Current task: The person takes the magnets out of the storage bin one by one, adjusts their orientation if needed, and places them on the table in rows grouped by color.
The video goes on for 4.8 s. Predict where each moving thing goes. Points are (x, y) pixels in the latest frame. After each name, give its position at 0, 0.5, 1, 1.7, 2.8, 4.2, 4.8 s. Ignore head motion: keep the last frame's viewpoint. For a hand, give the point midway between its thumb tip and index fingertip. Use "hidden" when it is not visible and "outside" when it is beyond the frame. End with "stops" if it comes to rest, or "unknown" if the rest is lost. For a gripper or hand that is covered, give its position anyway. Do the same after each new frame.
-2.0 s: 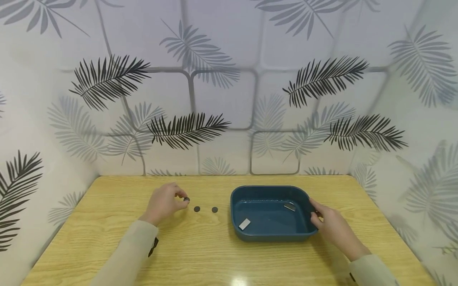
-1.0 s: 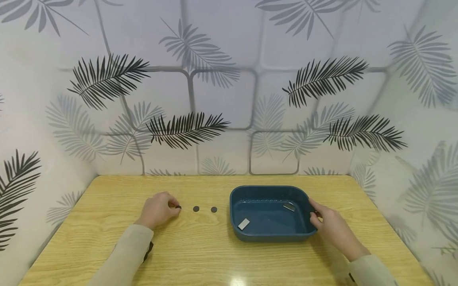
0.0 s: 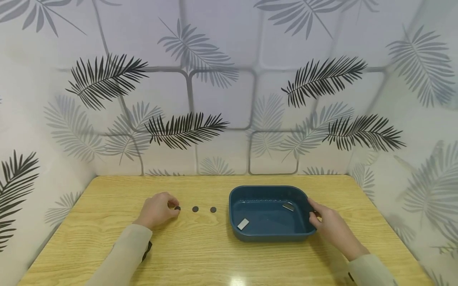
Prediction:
rectangular silver magnet: (243, 224) (243, 224) (243, 224) (243, 224) hidden (256, 217) (255, 217)
left hand: (185, 204) (193, 197) (212, 191) (234, 192) (250, 213) (259, 208) (257, 215)

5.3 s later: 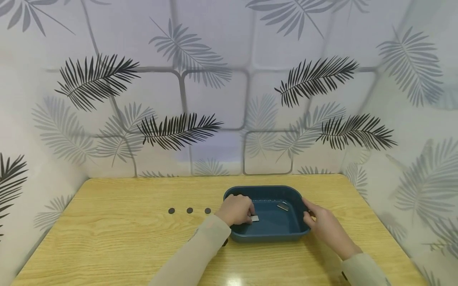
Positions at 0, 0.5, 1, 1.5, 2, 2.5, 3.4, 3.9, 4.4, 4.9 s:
rectangular silver magnet: (253, 218) (254, 219) (257, 214) (252, 206) (241, 201) (217, 206) (203, 223) (203, 227) stops
left hand: (252, 213) (253, 214) (257, 210) (252, 202) (241, 199) (220, 203) (206, 219) (207, 222) (207, 222) (211, 222)

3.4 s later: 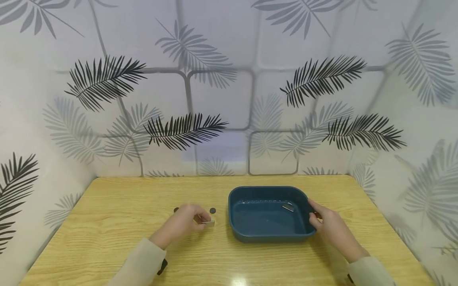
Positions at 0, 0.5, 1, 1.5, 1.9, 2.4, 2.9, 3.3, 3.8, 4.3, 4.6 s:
left hand: (211, 219) (211, 222) (212, 222) (215, 222) (218, 211) (226, 206) (242, 205) (252, 205) (267, 206) (277, 207) (282, 205)

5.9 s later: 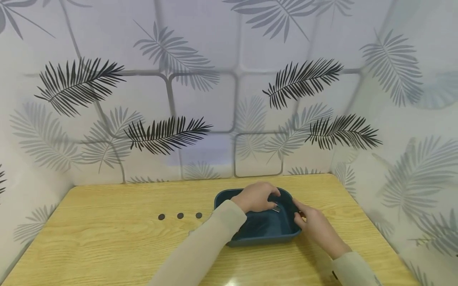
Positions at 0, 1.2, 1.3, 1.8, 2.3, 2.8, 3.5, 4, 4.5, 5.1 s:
rectangular silver magnet: (275, 208) (272, 215) (271, 216) (270, 218) (270, 219) (272, 218) (270, 201) (255, 191) (236, 188) (214, 192)
left hand: (275, 196) (271, 209) (271, 210) (268, 212) (267, 214) (268, 213) (266, 198) (254, 190) (237, 187) (216, 192)

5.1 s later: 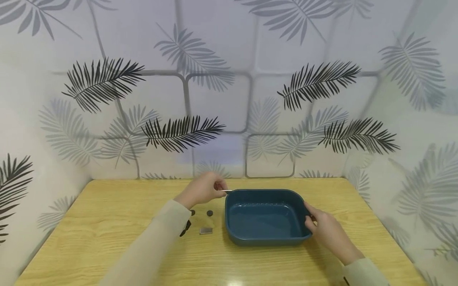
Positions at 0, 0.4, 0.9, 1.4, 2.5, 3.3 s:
rectangular silver magnet: (226, 191) (209, 195) (189, 205) (178, 218) (177, 231) (174, 232)
left hand: (227, 191) (211, 193) (193, 202) (183, 214) (182, 227) (179, 227)

